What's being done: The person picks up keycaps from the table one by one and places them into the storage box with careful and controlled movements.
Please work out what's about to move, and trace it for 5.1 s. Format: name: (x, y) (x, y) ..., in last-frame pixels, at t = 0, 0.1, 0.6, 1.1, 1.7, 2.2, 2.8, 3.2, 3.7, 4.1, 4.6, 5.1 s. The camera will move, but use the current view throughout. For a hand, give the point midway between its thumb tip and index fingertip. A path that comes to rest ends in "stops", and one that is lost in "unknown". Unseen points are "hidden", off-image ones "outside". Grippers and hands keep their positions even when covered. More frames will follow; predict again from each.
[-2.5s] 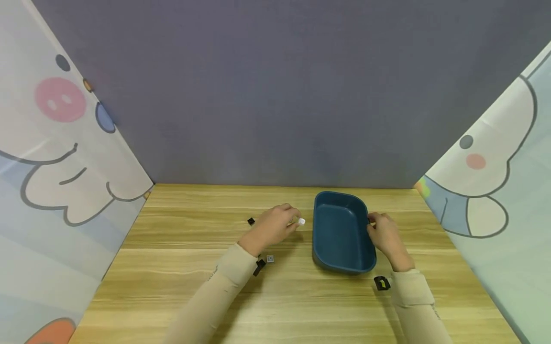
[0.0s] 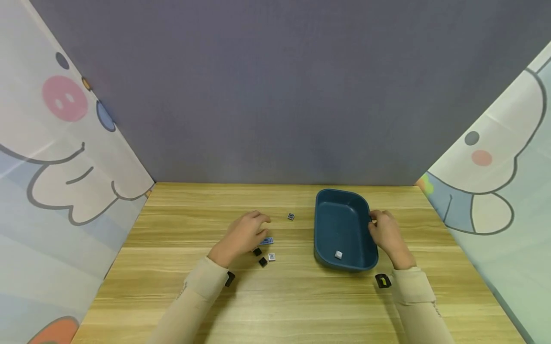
long blue keycap: (267, 241) (267, 241) (267, 241) (266, 241) (266, 238) (273, 231) (300, 223) (321, 226) (329, 230) (334, 252) stops
left hand: (268, 230) (265, 233) (257, 242) (257, 247) (257, 247) (265, 237) (293, 228) (314, 233) (323, 237) (326, 237) (318, 236) (279, 228)

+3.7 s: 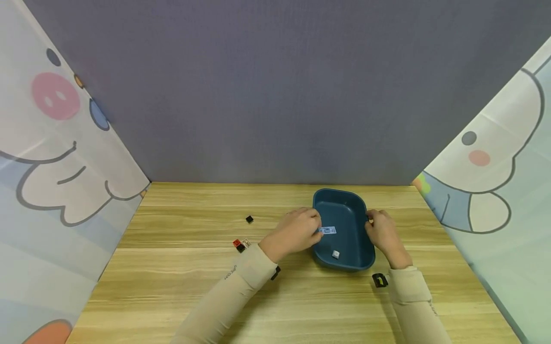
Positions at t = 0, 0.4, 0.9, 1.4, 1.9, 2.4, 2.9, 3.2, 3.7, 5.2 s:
long blue keycap: (327, 230) (333, 253) stops
red keycap: (237, 243) (237, 243) (237, 243) (237, 243) (237, 243) (237, 243) (237, 243) (237, 243) (237, 241) (282, 222)
left hand: (321, 237) (324, 237) (316, 236) (276, 228) (241, 232) (228, 246) (228, 250) (230, 251) (229, 251) (278, 226)

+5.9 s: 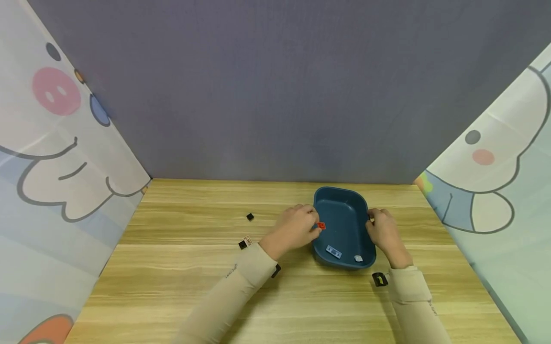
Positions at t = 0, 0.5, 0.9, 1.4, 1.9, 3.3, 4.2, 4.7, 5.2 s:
black keycap: (250, 217) (250, 217) (250, 217) (250, 217) (250, 217) (250, 216) (250, 215) (264, 213) (292, 217)
left hand: (318, 231) (324, 233) (316, 232) (282, 227) (248, 223) (245, 221) (245, 221) (261, 218) (289, 222)

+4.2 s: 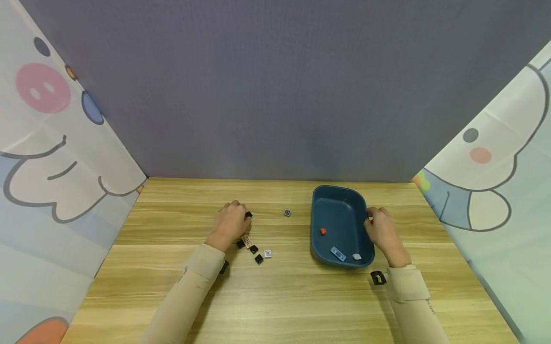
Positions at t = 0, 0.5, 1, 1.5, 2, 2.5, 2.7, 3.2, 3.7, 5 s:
black keycap: (248, 214) (263, 212) (291, 216) (319, 225) (336, 229) (354, 233) stops
left hand: (244, 220) (260, 218) (289, 221) (319, 230) (323, 231) (319, 232) (314, 232) (290, 233) (253, 233) (234, 255)

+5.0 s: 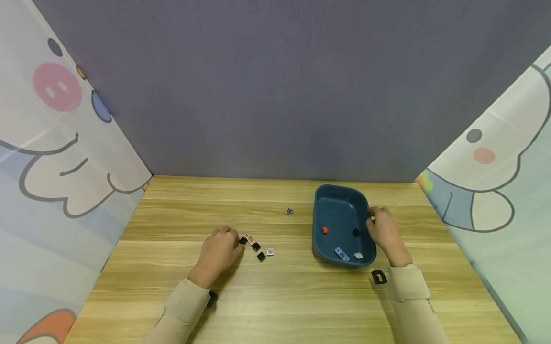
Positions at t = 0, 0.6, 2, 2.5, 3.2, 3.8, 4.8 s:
black keycap: (243, 241) (242, 240) (307, 219) (326, 226) (322, 250) stops
left hand: (237, 252) (235, 252) (303, 225) (325, 231) (311, 225) (288, 215) (286, 212)

